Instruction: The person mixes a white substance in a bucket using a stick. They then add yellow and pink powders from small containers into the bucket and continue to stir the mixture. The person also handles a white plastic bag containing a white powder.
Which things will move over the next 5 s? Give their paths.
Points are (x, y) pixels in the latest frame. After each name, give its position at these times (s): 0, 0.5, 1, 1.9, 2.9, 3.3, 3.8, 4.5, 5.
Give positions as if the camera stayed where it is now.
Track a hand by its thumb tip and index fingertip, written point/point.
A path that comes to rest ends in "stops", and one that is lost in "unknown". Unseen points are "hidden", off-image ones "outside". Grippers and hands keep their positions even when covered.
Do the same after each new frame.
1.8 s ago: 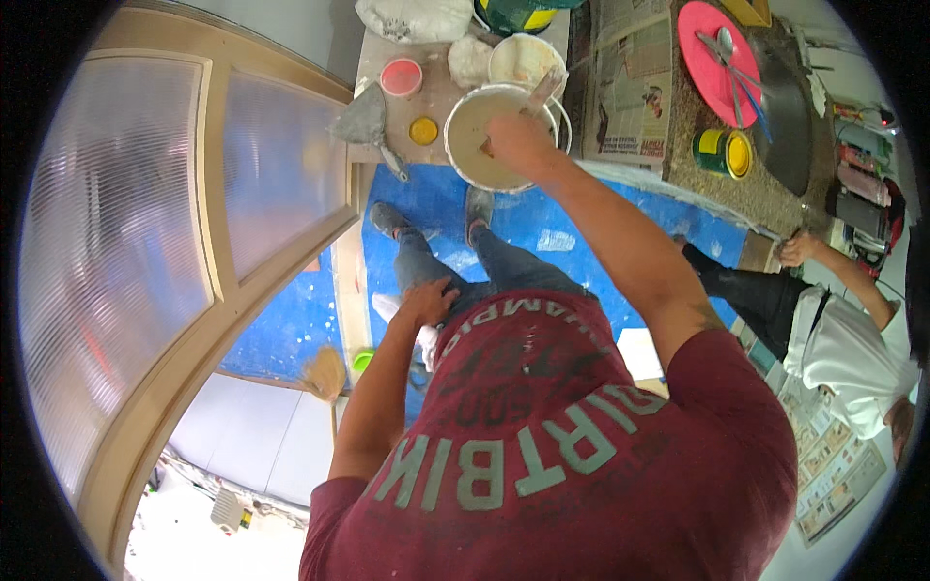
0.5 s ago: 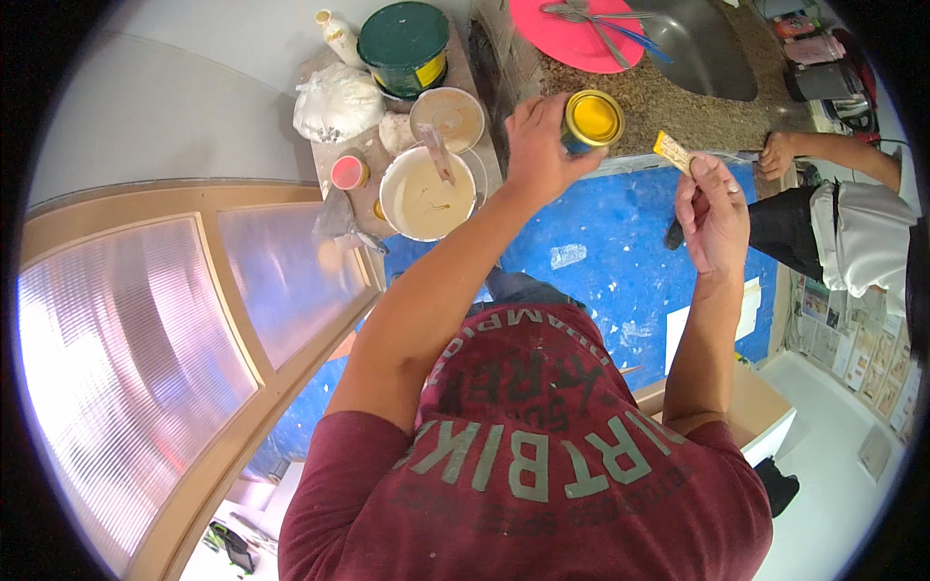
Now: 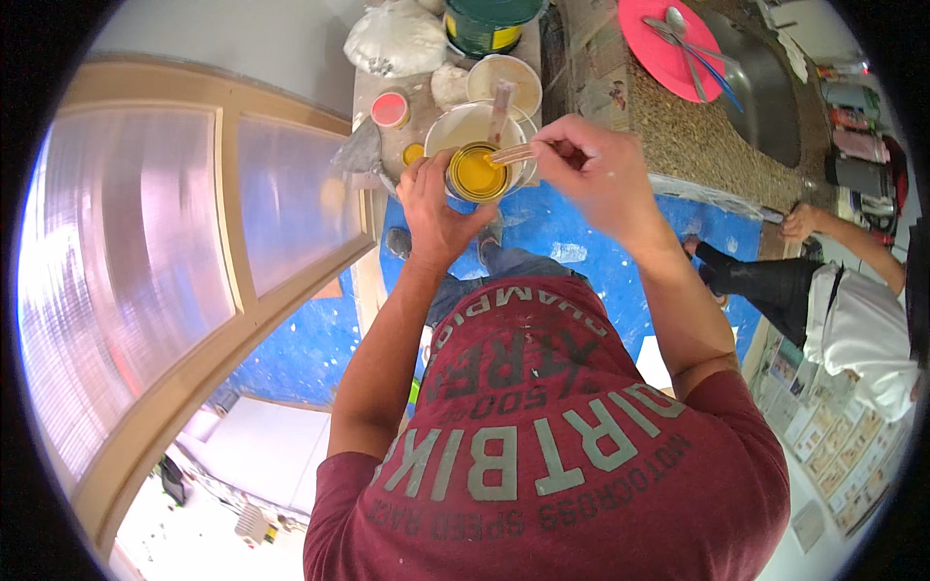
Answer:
small open can of yellow tint: (477, 174) (449, 179) (432, 189) (403, 220) (405, 220) (400, 219) (403, 213) (424, 195) (432, 194)
short yellow-tipped wooden stick: (511, 154) (466, 170) (473, 152) (470, 163) (464, 162) (466, 162) (468, 151) (433, 173) (436, 186)
left hand: (490, 198)/(457, 151) (463, 205)/(423, 163) (455, 208)/(413, 174) (427, 232)/(383, 208) (430, 233)/(388, 209) (426, 232)/(382, 210) (429, 226)/(387, 200) (445, 212)/(404, 179) (452, 213)/(409, 179)
right hand: (541, 151)/(540, 144) (482, 156)/(487, 157) (502, 134)/(499, 141) (472, 158)/(475, 158) (468, 157)/(473, 156) (472, 160)/(477, 157) (476, 140)/(482, 141) (450, 161)/(453, 154) (444, 175)/(450, 173)

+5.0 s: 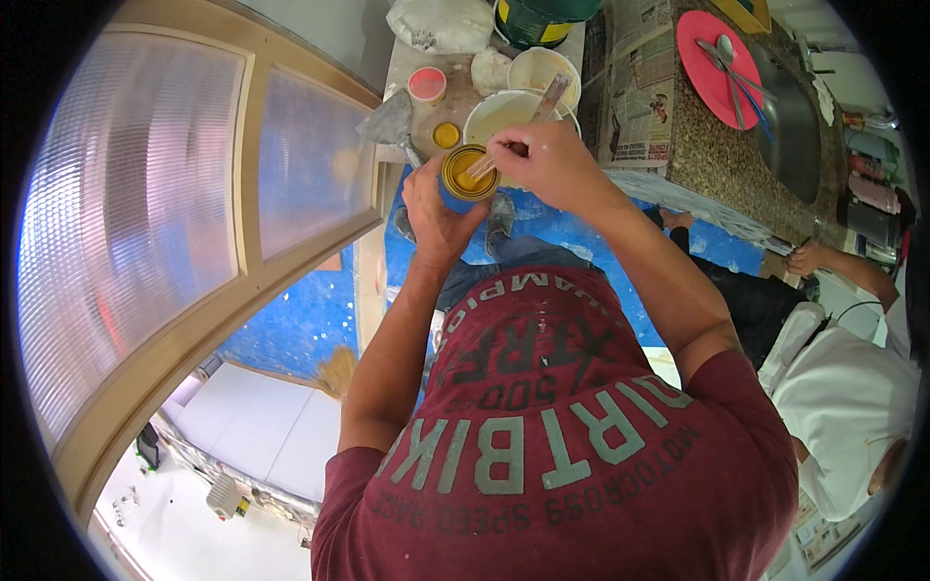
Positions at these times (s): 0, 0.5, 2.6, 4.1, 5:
small open can of yellow tint: (469, 174) (463, 178) (406, 59) stops
short yellow-tipped wooden stick: (482, 166) (522, 136) (452, 148) hidden hidden
long wooden stirring stick: (549, 99) (549, 99) (549, 99) (517, 133) (531, 122)
left hand: (486, 197)/(451, 154) (483, 199)/(449, 158) (417, 73)/(397, 53) (469, 132)/(469, 124) (469, 133)/(467, 128)
right hand: (494, 156)/(497, 155) (549, 119)/(537, 129) (449, 177)/(448, 183) (506, 143)/(514, 132) (510, 138)/(519, 127)

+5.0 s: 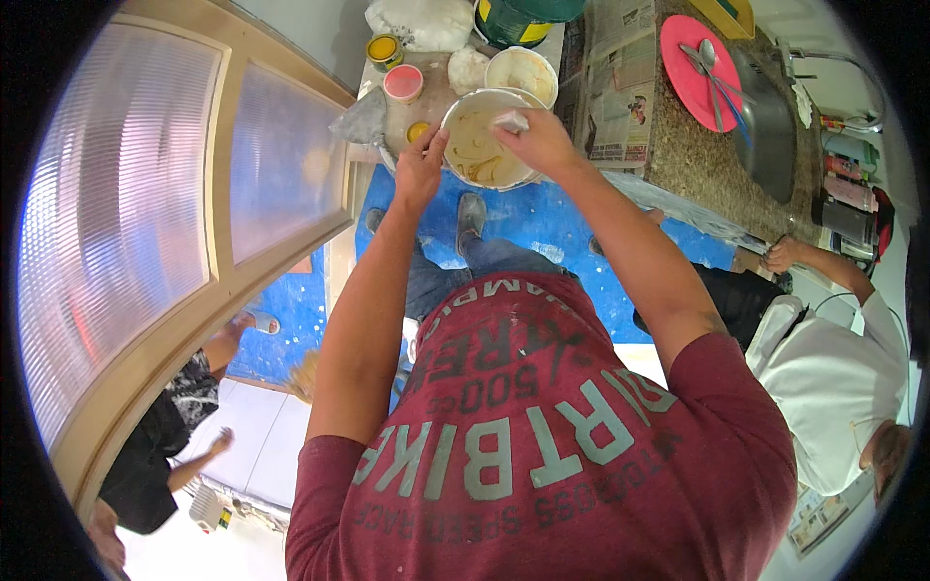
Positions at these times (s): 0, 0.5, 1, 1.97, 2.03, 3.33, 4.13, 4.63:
long wooden stirring stick: (509, 123) (499, 116) (498, 121) (499, 127) (496, 131) (486, 150) (504, 169) (501, 149)
small container with pink top: (404, 83) (404, 83) (404, 83) (404, 83) (404, 83) (404, 83) (401, 85) (388, 186)
left hand: (446, 134)/(443, 129) (444, 134)/(441, 130) (446, 135)/(443, 129) (447, 134)/(444, 129) (445, 135)/(443, 130) (444, 135)/(442, 129) (423, 97)/(382, 75) (412, 194)/(367, 169)
right hand: (487, 140)/(496, 128) (478, 143)/(492, 131) (476, 144)/(483, 129) (478, 146)/(490, 131) (485, 150)/(497, 139) (478, 151)/(487, 135) (493, 159)/(504, 149) (490, 145)/(496, 131)

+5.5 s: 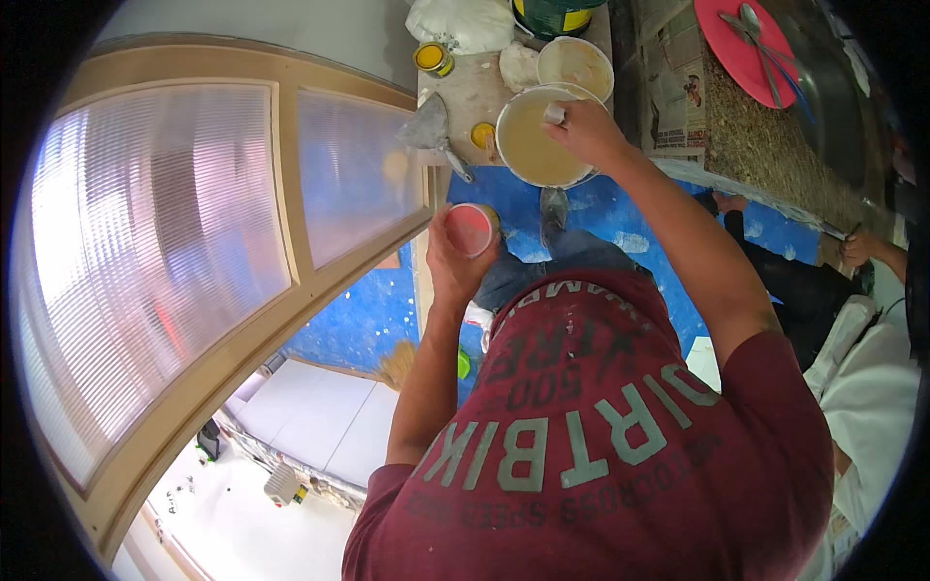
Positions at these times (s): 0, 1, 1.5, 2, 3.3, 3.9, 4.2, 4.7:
long wooden stirring stick: (554, 116) (553, 142) (548, 145) (545, 137) (544, 129) (550, 116) (552, 127) (622, 114)
right hand: (538, 135)/(545, 124) (546, 149)/(554, 136) (537, 153)/(555, 142) (538, 149)/(551, 141) (533, 139)/(543, 129) (534, 135)/(548, 121) (551, 143)/(564, 135) (627, 104)/(627, 120)

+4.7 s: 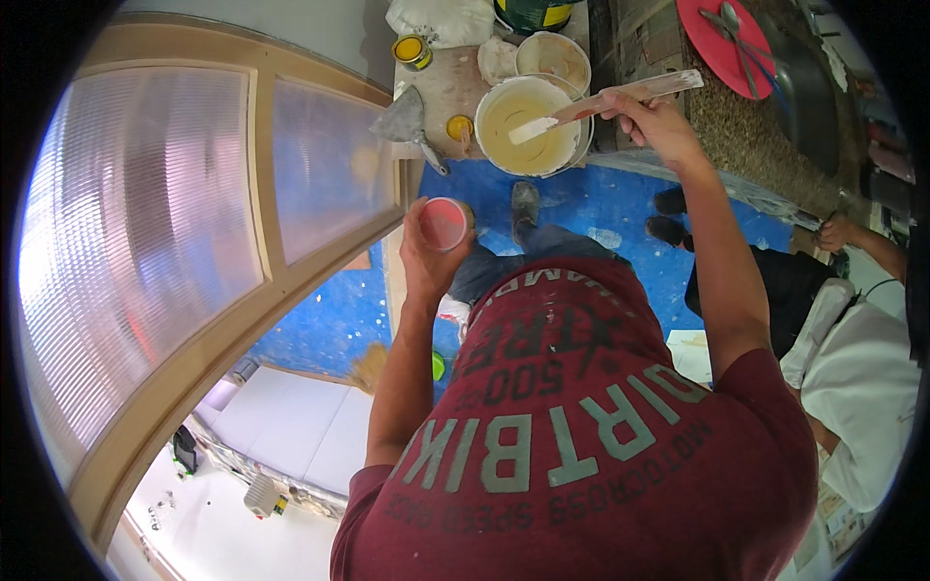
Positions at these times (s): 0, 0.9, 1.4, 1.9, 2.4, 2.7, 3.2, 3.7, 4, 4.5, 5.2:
long wooden stirring stick: (603, 103) (514, 124) (533, 95) (506, 93) (526, 118) (528, 108) (519, 123) (511, 118) (507, 113) (529, 118) (531, 104)
right hand: (609, 93)/(608, 109) (512, 128)/(520, 116) (523, 116)/(532, 110) (505, 112)/(513, 106) (517, 119)/(525, 109) (518, 116)/(527, 112) (512, 119)/(523, 121) (508, 125)/(518, 120) (510, 117)/(521, 111) (526, 128)/(536, 125) (522, 125)/(533, 120)

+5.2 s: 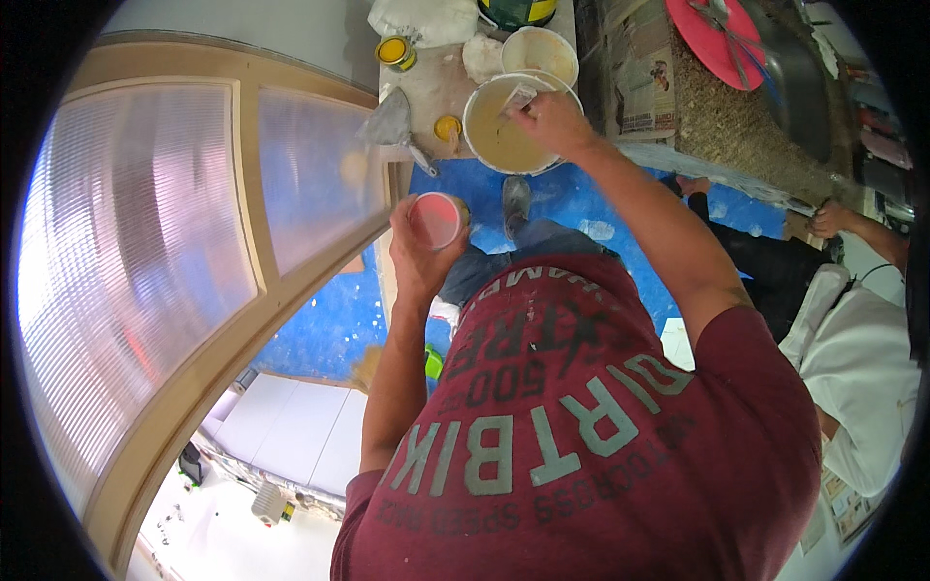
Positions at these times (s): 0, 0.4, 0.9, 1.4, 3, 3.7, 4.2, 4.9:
long wooden stirring stick: (517, 102) (509, 118) (512, 94) (518, 110) (507, 120) (521, 121) (524, 112) (510, 130)

